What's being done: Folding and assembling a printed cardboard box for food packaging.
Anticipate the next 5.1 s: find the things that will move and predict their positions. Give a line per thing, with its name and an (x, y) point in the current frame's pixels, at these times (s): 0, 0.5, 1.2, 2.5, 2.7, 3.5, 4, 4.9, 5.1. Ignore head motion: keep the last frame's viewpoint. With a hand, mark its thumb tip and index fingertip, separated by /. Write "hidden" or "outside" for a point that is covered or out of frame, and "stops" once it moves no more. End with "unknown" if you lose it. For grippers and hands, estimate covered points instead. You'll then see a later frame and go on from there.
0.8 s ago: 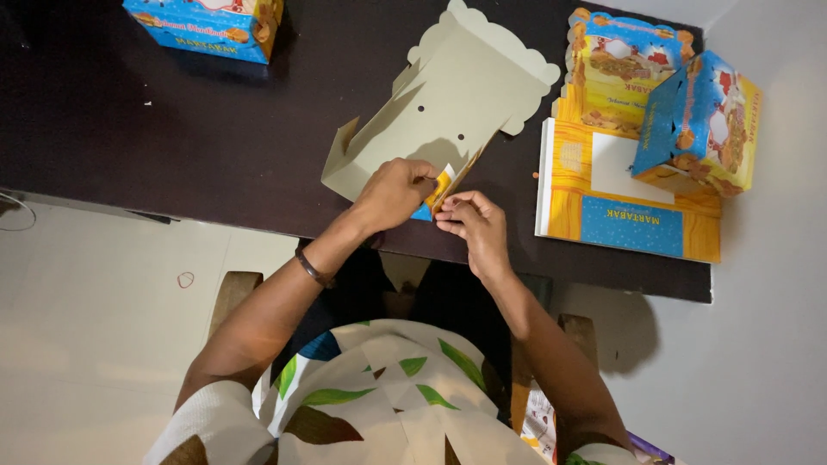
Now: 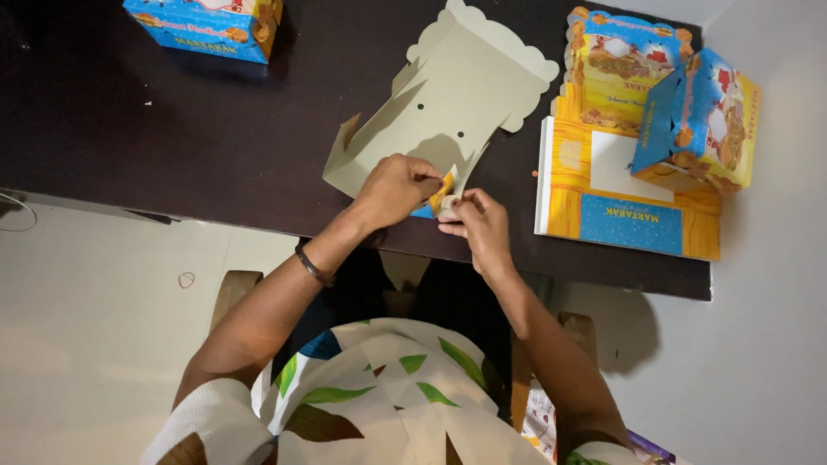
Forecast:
unfolded cardboard food box with beige interior and scalloped lid: (439, 123) (439, 123) (441, 122) (430, 116) (429, 116) (429, 108) (423, 110) (418, 104) (417, 104)
left hand: (436, 182)/(445, 186) (440, 184)/(443, 188) (448, 188)/(452, 194) (436, 190)/(436, 204) (441, 188)/(441, 201) (434, 212)/(438, 196) (455, 200)/(455, 187) (478, 160)/(474, 157) (463, 177)/(462, 177)
right hand: (452, 201)/(452, 200) (454, 205)/(456, 209) (447, 202)/(457, 208) (453, 191)/(461, 202) (447, 192)/(460, 204) (468, 185)/(474, 191) (483, 170)/(478, 179) (494, 171)/(480, 174) (494, 173)/(485, 173)

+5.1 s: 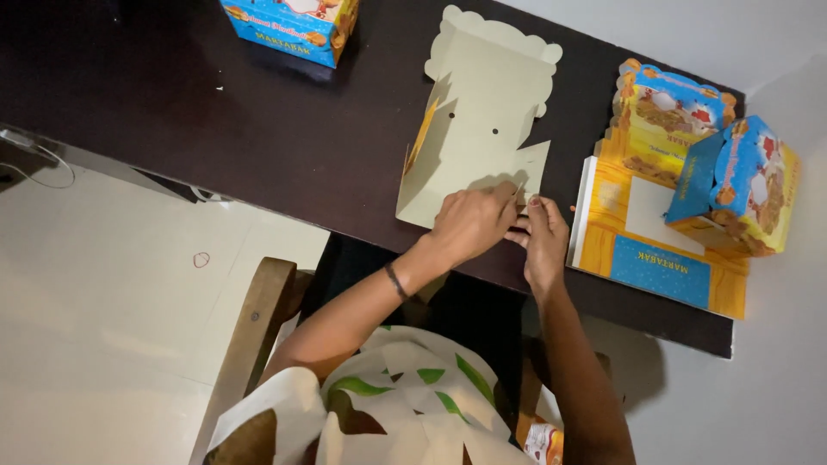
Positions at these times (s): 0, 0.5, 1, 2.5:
unfolded cardboard food box with beige interior and scalloped lid: (473, 127) (471, 125) (470, 130) (441, 122)
left hand: (511, 201)/(507, 201) (503, 256)/(506, 246) (513, 245)/(507, 242) (510, 162)/(495, 170)
right hand: (534, 201)/(524, 200) (537, 191)/(525, 195) (515, 165)/(494, 167) (518, 202)/(511, 219)

